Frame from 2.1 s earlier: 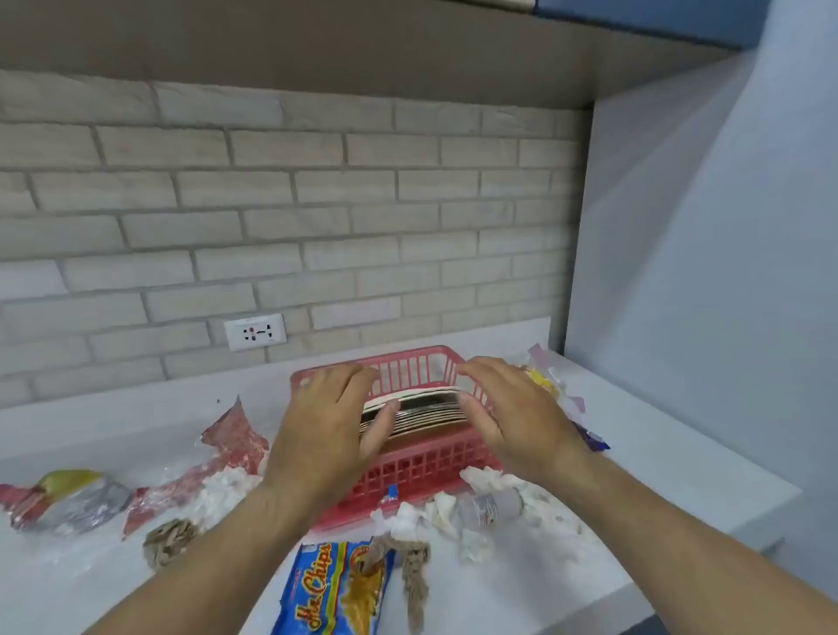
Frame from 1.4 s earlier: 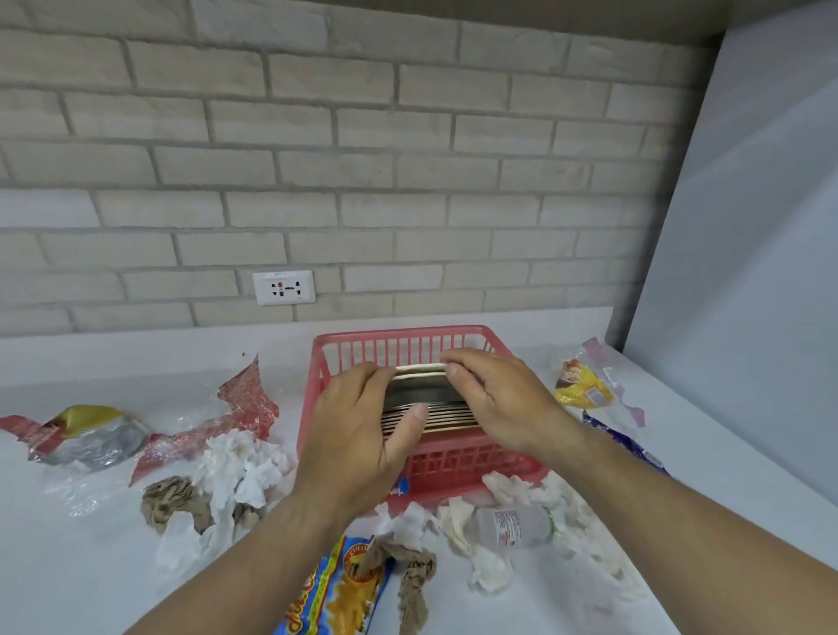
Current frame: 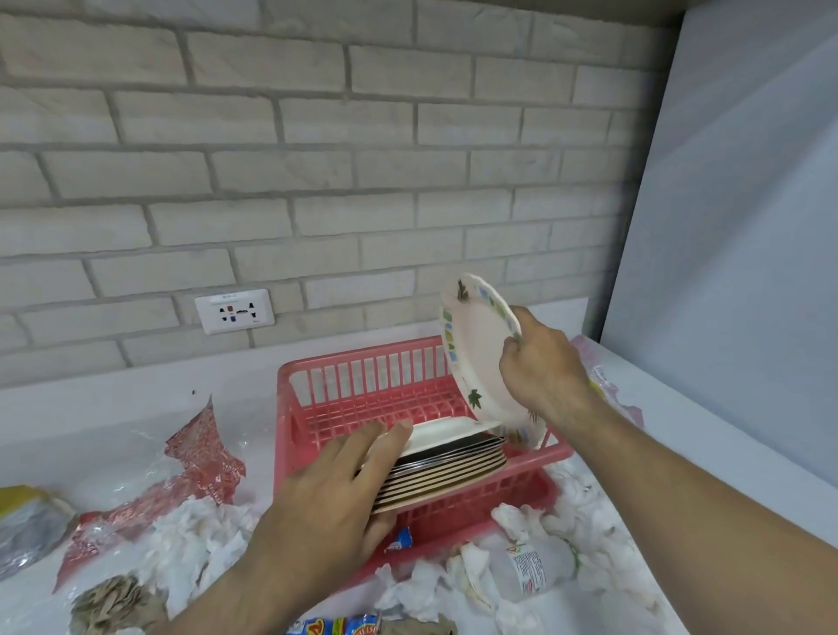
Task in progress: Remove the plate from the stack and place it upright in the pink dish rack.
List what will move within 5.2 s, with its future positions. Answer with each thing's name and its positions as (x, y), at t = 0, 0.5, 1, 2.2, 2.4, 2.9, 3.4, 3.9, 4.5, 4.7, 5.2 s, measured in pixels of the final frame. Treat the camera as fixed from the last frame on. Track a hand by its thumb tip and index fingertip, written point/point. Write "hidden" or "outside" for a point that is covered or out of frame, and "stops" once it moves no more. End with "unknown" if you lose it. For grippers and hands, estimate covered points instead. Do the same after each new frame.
white leaf-patterned plate: (484, 356) (495, 370) (510, 370) stops
white leaf-patterned plate: (439, 433) (439, 433) (379, 419) (460, 411) (428, 376) (456, 353) (459, 379) (464, 384) (476, 386) (455, 361) (455, 361)
steel plate: (443, 449) (443, 449) (443, 449) (375, 424) (364, 420) (363, 419) (391, 420) (366, 425) stops
stack of tan plates: (440, 477) (440, 477) (440, 477) (356, 439) (332, 434) (335, 427) (355, 434) (345, 446) (342, 450) stops
left hand: (389, 527)/(399, 428) (368, 514)/(361, 462) (402, 508)/(401, 442) (342, 375)/(376, 367) (309, 376)/(342, 380) (335, 390)/(353, 404) (357, 393)/(395, 401) (306, 403)/(358, 389) (309, 409)/(347, 400) stops
right hand: (516, 334)/(504, 308) (523, 363)/(528, 342) (406, 413)/(389, 410) (424, 356)/(417, 368) (438, 313)/(434, 331) (479, 288)/(474, 288) (478, 325)/(474, 323) (494, 345)/(475, 308) (503, 343)/(515, 291) (420, 411)/(429, 401) (412, 487)/(432, 499)

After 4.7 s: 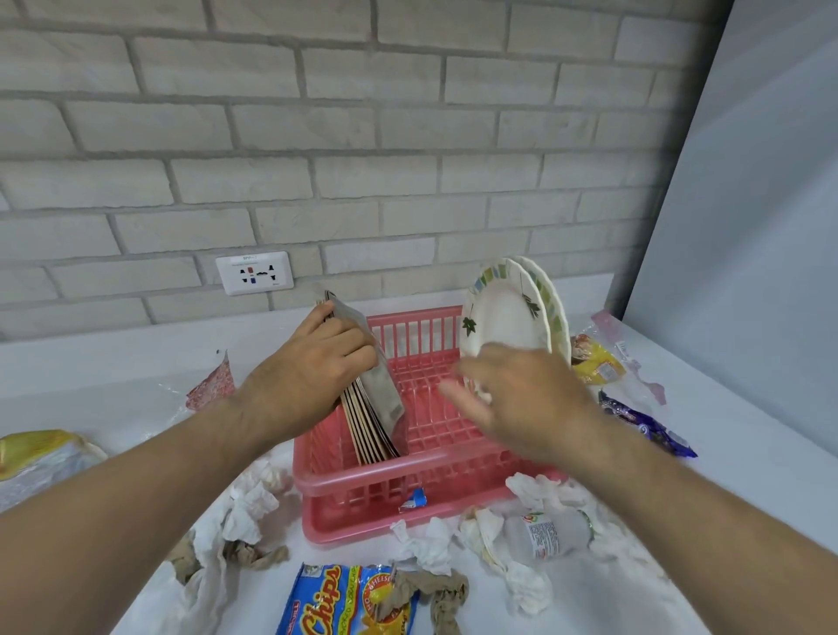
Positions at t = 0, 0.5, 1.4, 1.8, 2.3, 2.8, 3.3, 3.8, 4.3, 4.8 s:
steel plate: (380, 386) (383, 389) (371, 362) (375, 372) (364, 357) (369, 354) (384, 348) (452, 317) (471, 353) (479, 362)
steel plate: hidden hidden hidden hidden hidden hidden (364, 367) (373, 373) (378, 376) (381, 376)
stack of tan plates: (363, 412) (366, 413) (363, 403) (359, 400) (351, 395) (348, 396) (338, 406) (355, 405) stops
left hand: (326, 370)/(368, 361) (328, 373)/(372, 363) (347, 379)/(351, 332) (341, 377)/(356, 334) (339, 371)/(345, 336) (321, 380)/(344, 331) (316, 370)/(342, 346) (326, 368)/(365, 351) (325, 371)/(360, 356) (326, 368)/(367, 353)
right hand: (442, 372)/(450, 365) (431, 448)/(449, 462) (369, 369)/(368, 330) (369, 350)/(355, 316) (345, 291)/(328, 283) (332, 286)/(328, 281) (375, 312)/(373, 306) (475, 269)/(469, 264) (502, 334)/(481, 287) (456, 284)/(475, 264)

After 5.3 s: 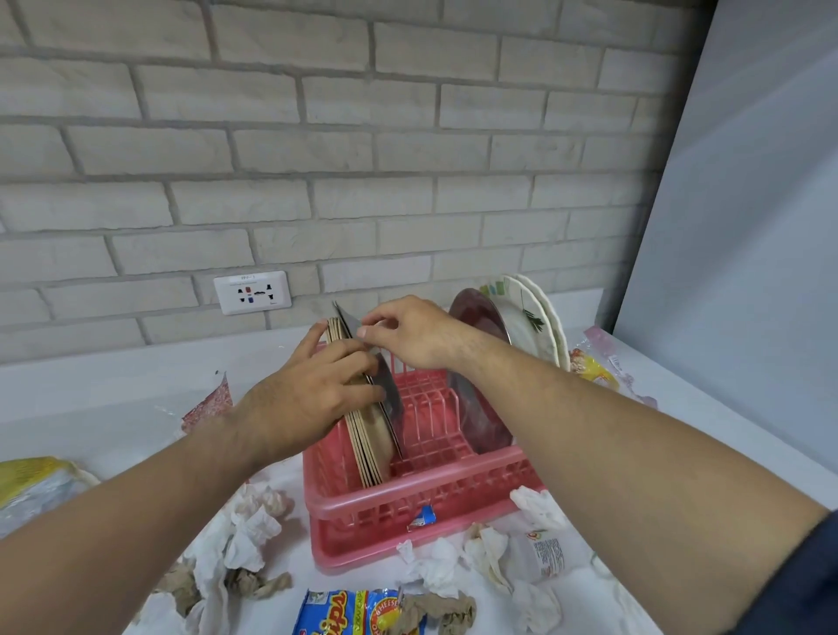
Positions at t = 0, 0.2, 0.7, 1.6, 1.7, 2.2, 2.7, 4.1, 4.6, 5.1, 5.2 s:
steel plate: (386, 386) (384, 381) (382, 380) (384, 355) (386, 334) (445, 362) (464, 372) (489, 402) stops
steel plate: hidden hidden hidden (364, 370) (366, 368) (374, 379) (378, 381) (380, 378) (379, 380) (387, 367) (384, 370)
left hand: (337, 401)/(379, 393) (340, 398)/(377, 393) (342, 393)/(372, 391) (331, 400)/(365, 396) (329, 397)/(364, 396) (330, 393)/(366, 394) (332, 398)/(368, 395) (339, 406)/(374, 401) (353, 402)/(375, 403) (346, 396)/(366, 405) (344, 394)/(364, 404)
right hand: (357, 327)/(358, 326) (348, 328)/(353, 318) (348, 322)/(346, 317) (390, 309)/(384, 307) (404, 286)/(400, 289) (474, 311)/(457, 305) (485, 327)/(454, 272) (399, 315)/(402, 307) (338, 323)/(343, 322) (382, 318)/(387, 331) (384, 323)/(380, 317)

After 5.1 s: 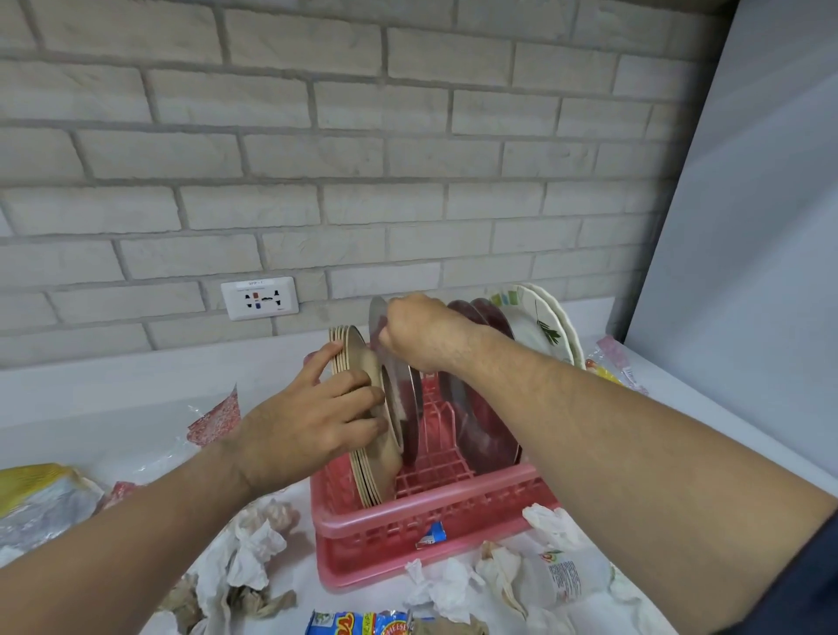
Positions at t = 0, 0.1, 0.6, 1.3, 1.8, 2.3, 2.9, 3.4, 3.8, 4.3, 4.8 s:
steel plate: (401, 382) (397, 386) (450, 356) (471, 392) (499, 430) stops
tan plate: (380, 419) (380, 422) (383, 420) (389, 415) (391, 412) (395, 415) (394, 411) (403, 399) (426, 347) (443, 396) (450, 399)
left hand: (356, 410)/(376, 419) (354, 408)/(374, 418) (340, 385)/(359, 398) (354, 386)/(365, 397) (364, 395)/(374, 405) (363, 392)/(379, 397) (359, 394)/(379, 397) (357, 392)/(376, 393) stops
right hand: (393, 329)/(398, 342) (394, 334)/(391, 327) (474, 297)/(448, 270) (506, 337)/(476, 312) (403, 324)/(412, 316) (360, 336)/(362, 326) (362, 335)/(360, 333) (394, 332)/(406, 353) (458, 305)/(440, 274) (459, 357)/(438, 324) (472, 362)/(467, 345)

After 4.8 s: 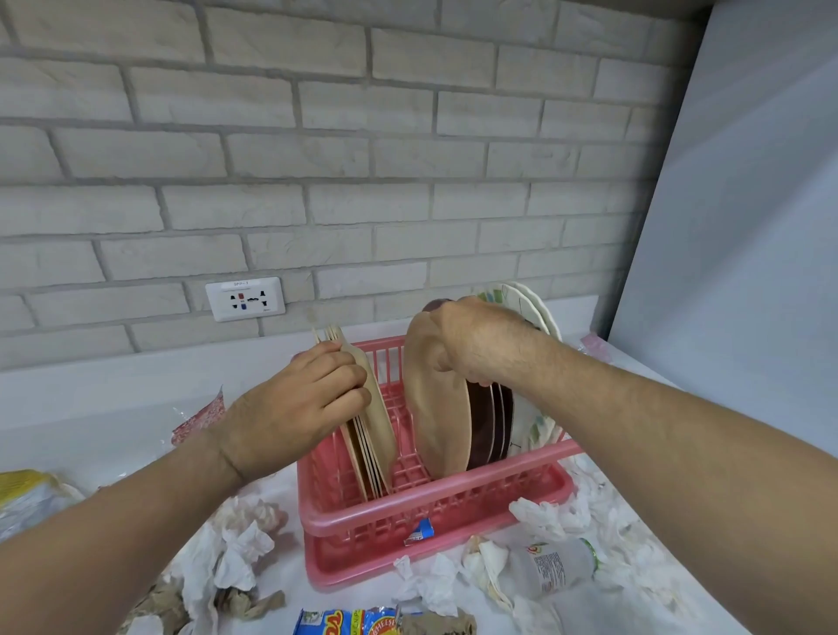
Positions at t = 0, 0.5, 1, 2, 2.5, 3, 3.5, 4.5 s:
tan plate: (436, 395) (456, 432) stops
tan plate: (377, 416) (379, 414) (379, 408) (377, 397) (414, 354) (418, 365) (424, 403) (440, 428)
right hand: (458, 359)/(452, 342) (377, 330)/(389, 332) (338, 333)/(347, 337) (339, 341)/(351, 360) (447, 315)/(432, 309) (447, 318)/(427, 316) (460, 362)/(440, 352) (378, 336)/(393, 355)

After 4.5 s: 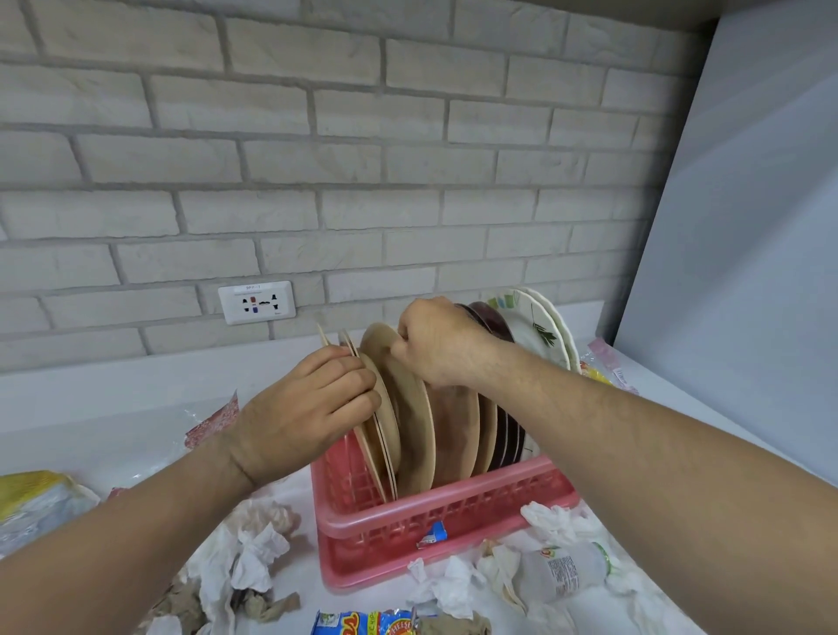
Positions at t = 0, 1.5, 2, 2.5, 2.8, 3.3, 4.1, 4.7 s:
tan plate: (407, 412) (440, 424) stops
tan plate: (388, 426) (390, 424) (394, 421) (397, 410) (405, 383) (415, 415) (421, 461) (421, 461)
tan plate: hidden hidden (382, 438) (373, 422) (359, 390) (362, 409) (365, 371) (367, 387)
stack of tan plates: (369, 432) (372, 430) (369, 434) (352, 432) (331, 403) (322, 410) (344, 367) (318, 370)
left hand: (358, 387)/(369, 393) (355, 381)/(369, 390) (360, 385)/(371, 391) (335, 376)/(346, 387) (323, 345)/(331, 356) (313, 345)/(323, 356) (327, 304)/(342, 313) (286, 303)/(292, 302)
right hand: (395, 340)/(410, 360) (387, 327)/(410, 335) (349, 341)/(363, 341) (390, 346)/(398, 352) (417, 331)/(415, 331) (426, 349)/(402, 350) (363, 428)/(344, 334) (376, 365)/(372, 337)

